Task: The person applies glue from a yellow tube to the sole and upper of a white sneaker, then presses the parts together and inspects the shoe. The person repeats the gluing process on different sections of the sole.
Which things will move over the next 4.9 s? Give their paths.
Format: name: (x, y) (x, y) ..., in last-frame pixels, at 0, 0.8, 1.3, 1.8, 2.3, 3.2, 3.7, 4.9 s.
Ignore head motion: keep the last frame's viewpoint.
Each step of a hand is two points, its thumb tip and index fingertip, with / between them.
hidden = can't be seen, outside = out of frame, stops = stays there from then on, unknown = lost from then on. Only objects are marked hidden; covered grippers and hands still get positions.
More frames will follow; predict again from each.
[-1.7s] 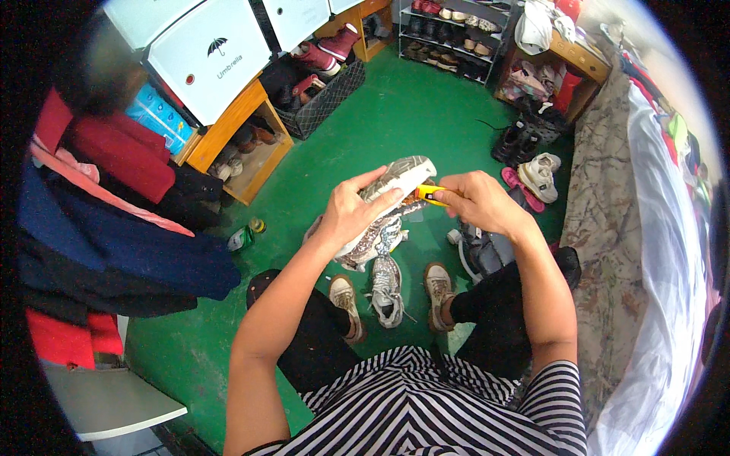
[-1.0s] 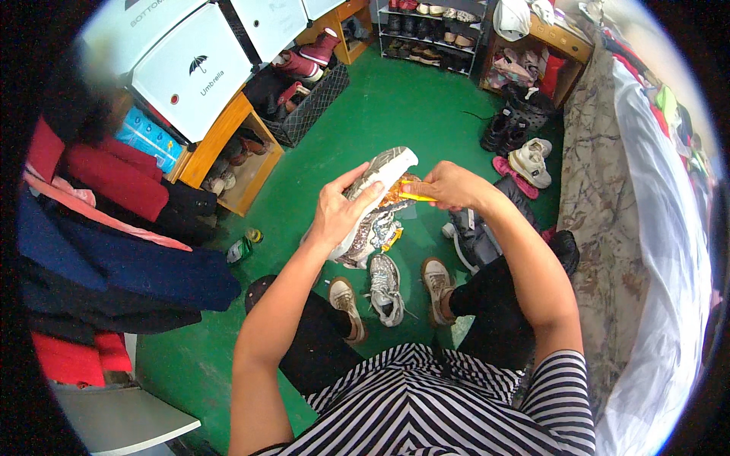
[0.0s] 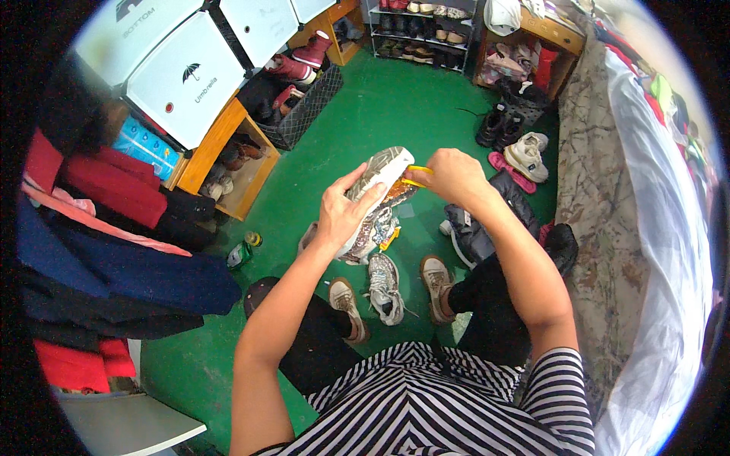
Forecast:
white patterned sneaker: (371, 205) (376, 202) (377, 202) (380, 200) (384, 198) (390, 202) (395, 198) (386, 195)
yellow glue tube: (417, 176) (408, 178) (409, 175) (414, 178) (432, 173) (444, 187) (443, 182) (456, 177)
left hand: (383, 189)/(364, 169) (380, 177)/(363, 164) (383, 177)/(366, 166) (380, 176)/(365, 165) (388, 185)/(371, 165) (396, 201)/(381, 169) (396, 197)/(384, 166) (388, 189)/(374, 161)
right hand: (404, 180)/(435, 180) (394, 185)/(425, 186) (402, 181)/(428, 181) (407, 180)/(433, 182) (421, 166)/(444, 176) (438, 180)/(451, 191) (440, 173)/(448, 180) (443, 172)/(451, 183)

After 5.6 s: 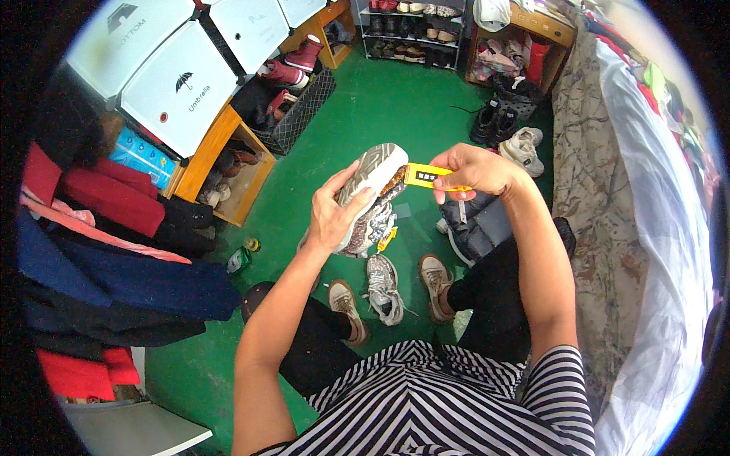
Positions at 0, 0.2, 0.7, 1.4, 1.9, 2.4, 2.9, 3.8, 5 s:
right hand: (434, 188)/(433, 193) (433, 183)/(437, 192) (427, 174)/(434, 189) (421, 178)/(431, 195) (421, 173)/(430, 186) (421, 168)/(433, 181) (418, 171)/(428, 183) (421, 172)/(434, 186) (417, 164)/(425, 181)

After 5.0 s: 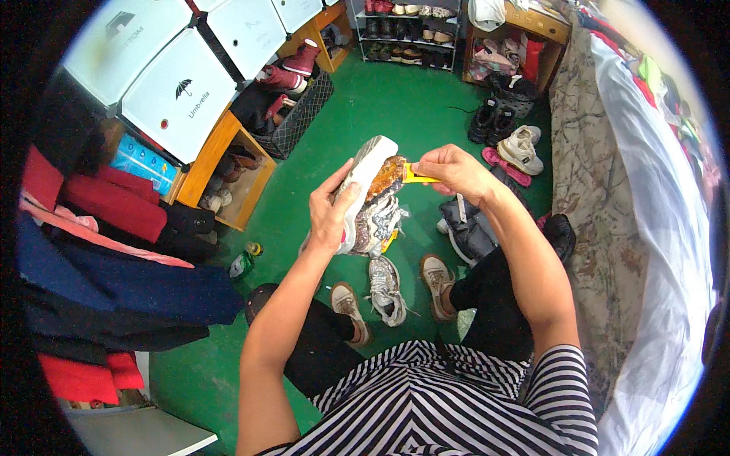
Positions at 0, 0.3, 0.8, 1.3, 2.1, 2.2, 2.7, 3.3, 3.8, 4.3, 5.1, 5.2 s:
white patterned sneaker: (370, 199) (370, 197) (375, 199) (367, 195) (358, 192) (359, 192) (362, 190) (365, 191) (370, 191) (370, 193) (357, 186) (356, 186)
yellow glue tube: (424, 174) (428, 168) (435, 152) (438, 151) (419, 169) (420, 169) (423, 169) (431, 172) (429, 171) (430, 179) (433, 157) (435, 156)
left hand: (358, 185)/(353, 163) (353, 186)/(353, 162) (355, 184)/(358, 163) (338, 175)/(349, 162) (337, 180)/(342, 156) (340, 181)/(343, 156) (349, 190)/(346, 157) (356, 196)/(350, 161) (360, 199)/(354, 162) (361, 203)/(355, 165) (345, 189)/(337, 156) (343, 189)/(336, 156)
right hand: (412, 166)/(420, 183) (417, 158)/(425, 176) (424, 146)/(431, 166) (439, 169)/(423, 145) (419, 181)/(413, 185) (420, 177)/(414, 184) (419, 167)/(422, 188) (419, 165)/(426, 186) (421, 161)/(423, 179) (422, 169)/(428, 182) (433, 183)/(420, 158) (433, 183)/(420, 158)

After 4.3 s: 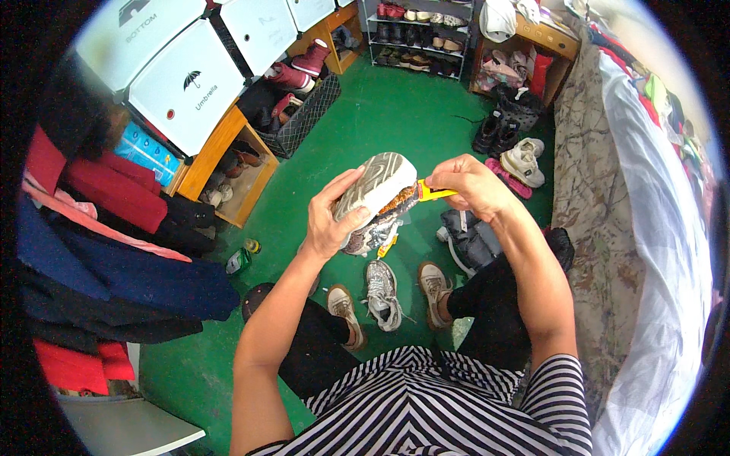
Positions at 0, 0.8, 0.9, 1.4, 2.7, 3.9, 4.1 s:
white patterned sneaker: (375, 202) (362, 193) (362, 194) (361, 196) (361, 198) (362, 206) (364, 207)
yellow glue tube: (436, 192) (440, 170) (441, 169) (439, 171) (450, 158) (422, 180) (419, 180)
left hand: (366, 212)/(361, 173) (351, 196)/(344, 162) (350, 196)/(343, 162) (347, 197)/(341, 162) (354, 201)/(348, 166) (360, 208)/(353, 175) (364, 209)/(354, 176)
right hand: (428, 181)/(433, 194) (439, 196)/(427, 170) (438, 195)/(426, 170) (436, 175)/(423, 183) (450, 152)/(429, 148) (426, 185)/(424, 176) (430, 185)/(428, 179)

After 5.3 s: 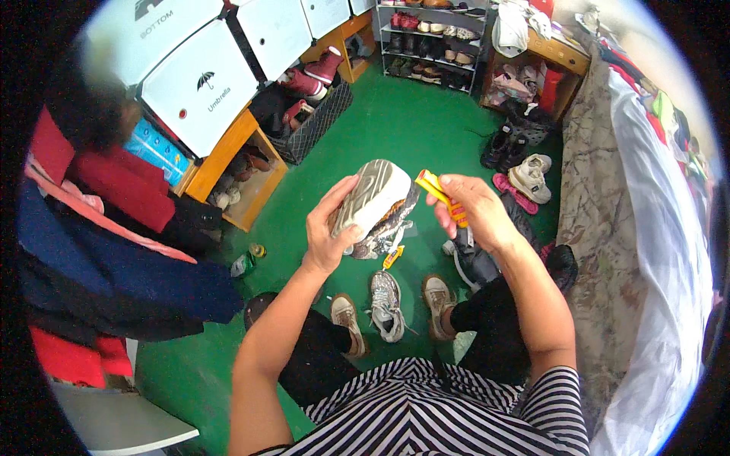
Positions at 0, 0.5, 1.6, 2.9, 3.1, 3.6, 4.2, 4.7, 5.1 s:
white patterned sneaker: (374, 207) (370, 205) (370, 240) (326, 209) (321, 204) (336, 212) (365, 226) stops
yellow glue tube: (440, 195) (428, 207) (420, 218) (437, 168) (440, 163) (436, 171) (422, 190) (413, 201) (404, 200)
left hand: (357, 225)/(354, 180) (355, 228)/(347, 179) (319, 225)/(363, 196) (265, 173)/(308, 151) (260, 176)/(291, 153) (283, 176)/(311, 161) (342, 189)/(360, 180) (349, 193)/(362, 189) (347, 192)/(359, 190)
right hand: (443, 175)/(430, 202) (430, 190)/(423, 219) (420, 201)/(418, 234) (445, 168)/(445, 183) (448, 165)/(447, 177) (442, 178)/(442, 178) (420, 197)/(415, 181) (421, 215)/(400, 200) (410, 208)/(398, 209)

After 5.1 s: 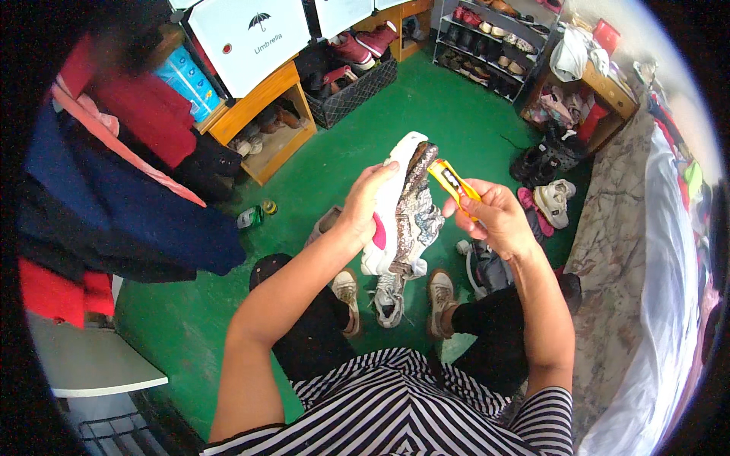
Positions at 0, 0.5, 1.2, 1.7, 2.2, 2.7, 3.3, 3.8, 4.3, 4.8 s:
white patterned sneaker: (403, 205) (400, 205) (400, 201) (399, 200) (398, 197) (398, 199) (400, 199) (398, 197) (400, 189) (406, 182)
yellow glue tube: (454, 187) (457, 173) (457, 180) (444, 168) (442, 171) (440, 165) (433, 165) (435, 166) (437, 179) (444, 169)
left hand: (394, 165)/(403, 166) (392, 164)/(397, 164) (391, 164)/(399, 163) (390, 161)/(392, 159) (398, 162)/(389, 155) (403, 166)/(393, 160) (409, 168)/(396, 161) (412, 170)/(397, 159) (409, 168)/(391, 152) (414, 172)/(398, 149)
right hand: (459, 197)/(445, 195) (459, 186)/(444, 182) (450, 202)/(435, 189) (448, 179)/(438, 192) (448, 173)/(442, 174) (453, 170)/(451, 163) (441, 176)/(450, 170) (444, 174)/(448, 171) (446, 188)/(454, 191) (453, 180)/(460, 185)

